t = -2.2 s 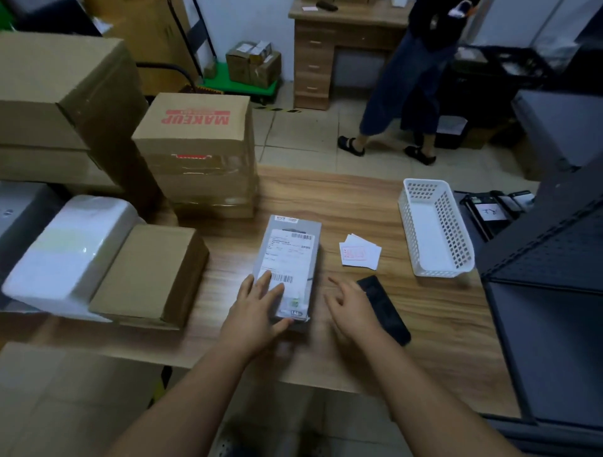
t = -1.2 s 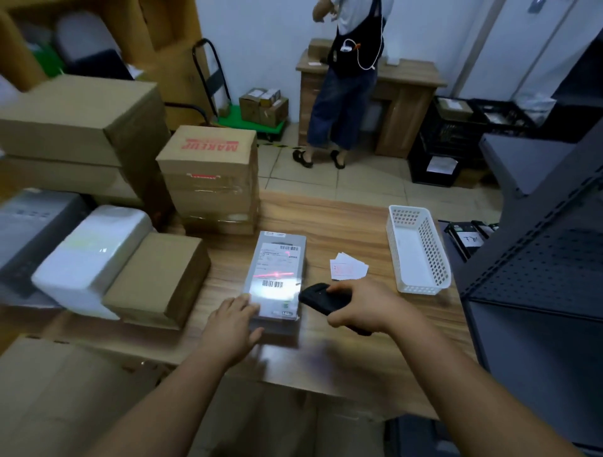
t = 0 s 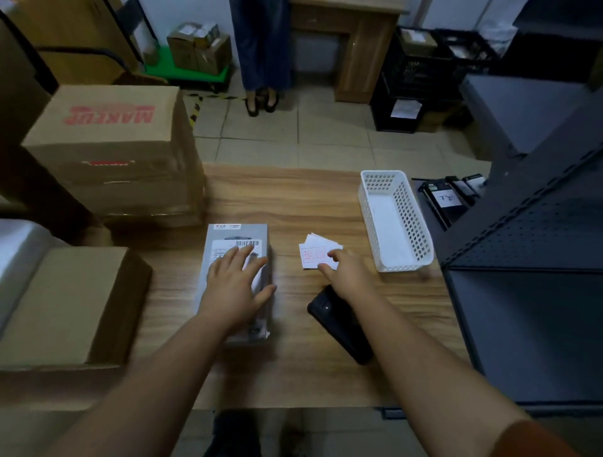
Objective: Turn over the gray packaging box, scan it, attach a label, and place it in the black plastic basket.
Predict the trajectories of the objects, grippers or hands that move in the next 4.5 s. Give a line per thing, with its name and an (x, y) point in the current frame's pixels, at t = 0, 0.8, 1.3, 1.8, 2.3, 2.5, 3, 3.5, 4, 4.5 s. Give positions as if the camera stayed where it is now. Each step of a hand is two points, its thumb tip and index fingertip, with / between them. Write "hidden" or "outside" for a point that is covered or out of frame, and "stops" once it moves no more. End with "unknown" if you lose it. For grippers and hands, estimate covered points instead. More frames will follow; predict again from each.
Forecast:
white label with red stamp: (317, 255) (330, 247) (275, 254) (243, 267) (268, 253) (264, 249) (232, 236) (246, 221) (259, 224) (276, 120)
left hand: (273, 286)/(261, 268) (270, 281)/(261, 261) (259, 257)/(246, 227) (222, 272)/(185, 222) (283, 294)/(279, 235) (277, 280)/(274, 224) (251, 247)/(247, 196) (253, 233)/(256, 192) (241, 218)/(243, 162) (255, 161)/(230, 70)
right hand: (319, 264)/(327, 253) (331, 240)/(333, 242) (286, 251)/(283, 254) (280, 272)/(282, 273) (296, 250)/(286, 255) (294, 236)/(269, 239) (281, 247)/(250, 238) (275, 223)/(271, 224) (301, 214)/(291, 209) (306, 133)/(294, 126)

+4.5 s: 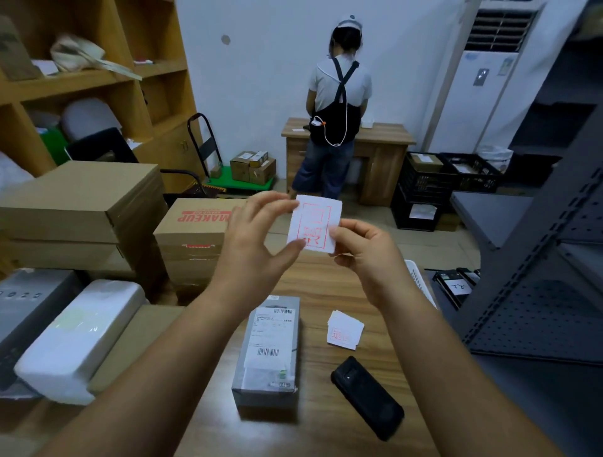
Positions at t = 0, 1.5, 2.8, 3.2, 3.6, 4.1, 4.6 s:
white label with red stamp: (315, 223) (289, 212) (334, 204) (376, 254) (368, 275) (335, 281) (294, 337)
translucent label backing: hidden hidden hidden (399, 266) (406, 305) (404, 289) hidden
left hand: (304, 241)/(297, 205) (298, 210)/(306, 191) (328, 212)/(333, 214) (365, 242)/(370, 245) (358, 270)/(365, 269) (323, 283)/(324, 280) (250, 368)/(249, 339)
right hand: (329, 229)/(323, 226) (310, 215)/(298, 207) (336, 214)/(334, 214) (406, 277)/(403, 279) (416, 308)/(410, 301) (346, 279)/(344, 279) (302, 334)/(302, 335)

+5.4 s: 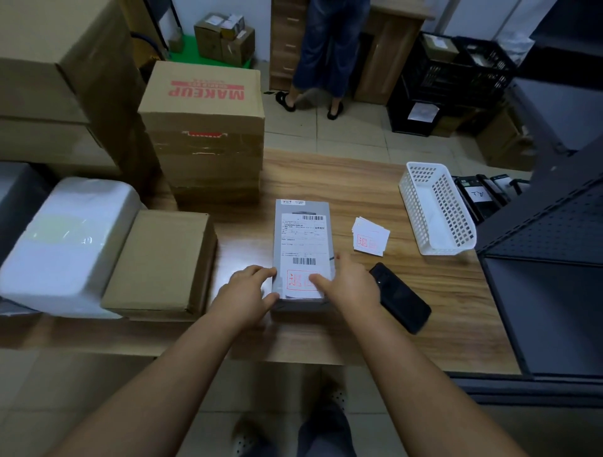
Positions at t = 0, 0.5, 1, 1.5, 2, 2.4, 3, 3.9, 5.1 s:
gray packaging box: (303, 253) (303, 253) (305, 252) (387, 81) hidden hidden hidden hidden hidden
left hand: (275, 291)/(272, 266) (283, 285)/(282, 264) (291, 305)/(284, 264) (366, 242)/(329, 144) unknown
right hand: (317, 272)/(334, 258) (319, 296)/(314, 276) (316, 311)/(324, 262) (418, 237)/(464, 122) unknown

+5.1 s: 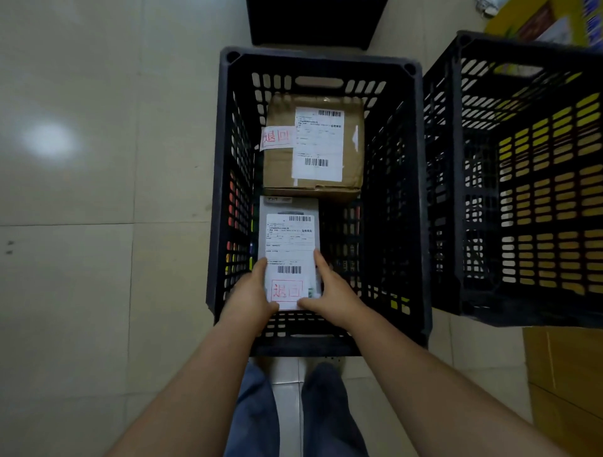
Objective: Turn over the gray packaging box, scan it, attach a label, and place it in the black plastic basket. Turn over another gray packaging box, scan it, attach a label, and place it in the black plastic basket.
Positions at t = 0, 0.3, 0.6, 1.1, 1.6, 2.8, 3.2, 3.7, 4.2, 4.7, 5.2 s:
left hand: (277, 303)/(264, 256) (264, 290)/(260, 257) (265, 285)/(258, 255) (275, 284)/(260, 256) unknown
right hand: (299, 303)/(317, 247) (291, 299)/(305, 245) (293, 291)/(299, 242) (296, 298)/(311, 253) unknown

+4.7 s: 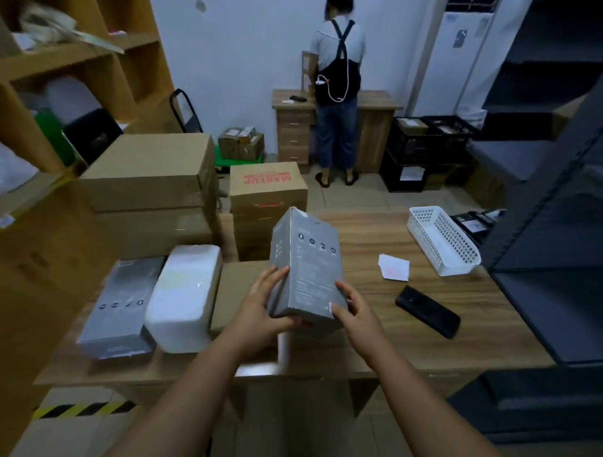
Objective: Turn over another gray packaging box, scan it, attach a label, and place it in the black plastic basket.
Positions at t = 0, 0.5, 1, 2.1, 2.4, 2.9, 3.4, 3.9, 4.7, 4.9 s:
black handheld scanner: (428, 311) (428, 311) (428, 311) (422, 286) (426, 287) (423, 281) (422, 314) stops
gray packaging box: (308, 269) (317, 276) (334, 272) (360, 280) stops
white label with red stamp: hidden (394, 268) (394, 268) (394, 268) (394, 268) (394, 268) (394, 268) (395, 272) (412, 229) (416, 217)
left hand: (302, 318)/(287, 263) (322, 305)/(315, 269) (344, 304)/(327, 270) (371, 307)/(348, 300) (367, 318)/(347, 306) (380, 294)/(362, 284) (375, 285)/(357, 280) (371, 287)/(350, 278) (406, 228)/(394, 211) (409, 215)/(392, 199)
right hand: (330, 303)/(335, 279) (341, 294)/(340, 284) (358, 285)/(363, 270) (434, 296)/(420, 272) (446, 292)/(424, 283) (433, 292)/(418, 268) (412, 281)/(413, 272) (401, 276)/(403, 263) (423, 227)/(422, 223) (441, 219)/(428, 221)

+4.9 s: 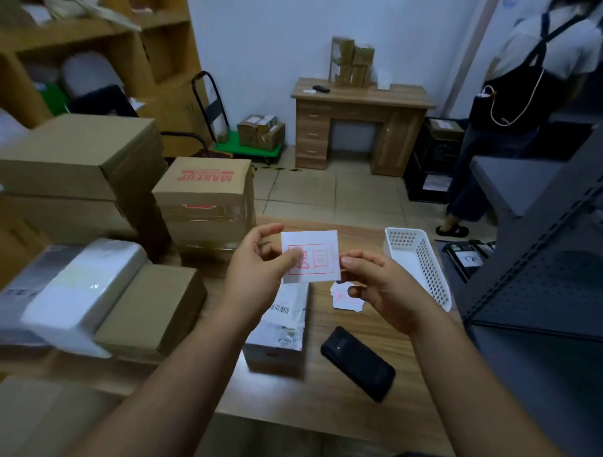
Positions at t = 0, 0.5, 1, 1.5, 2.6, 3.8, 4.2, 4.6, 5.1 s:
white label with red stamp: (310, 255) (317, 240) (334, 238) (321, 232) (290, 177) (358, 172) (388, 218) (360, 230) (321, 250)
translucent label backing: hidden hidden hidden hidden hidden hidden (427, 261) (410, 262) (397, 255)
left hand: (299, 251)/(285, 227) (303, 233)/(286, 208) (352, 259)/(346, 231) (331, 236)/(334, 212) (299, 188)/(303, 165) (358, 175)/(365, 176) (373, 222)/(380, 225) (346, 231)/(353, 233) (315, 269)/(303, 250)
right hand: (339, 263)/(331, 261) (343, 260)/(342, 260) (351, 250)/(355, 255) (354, 239)/(338, 234) (304, 175)/(302, 182) (369, 181)/(363, 184) (436, 266)/(432, 264) (417, 254)/(411, 255) (328, 253)/(323, 249)

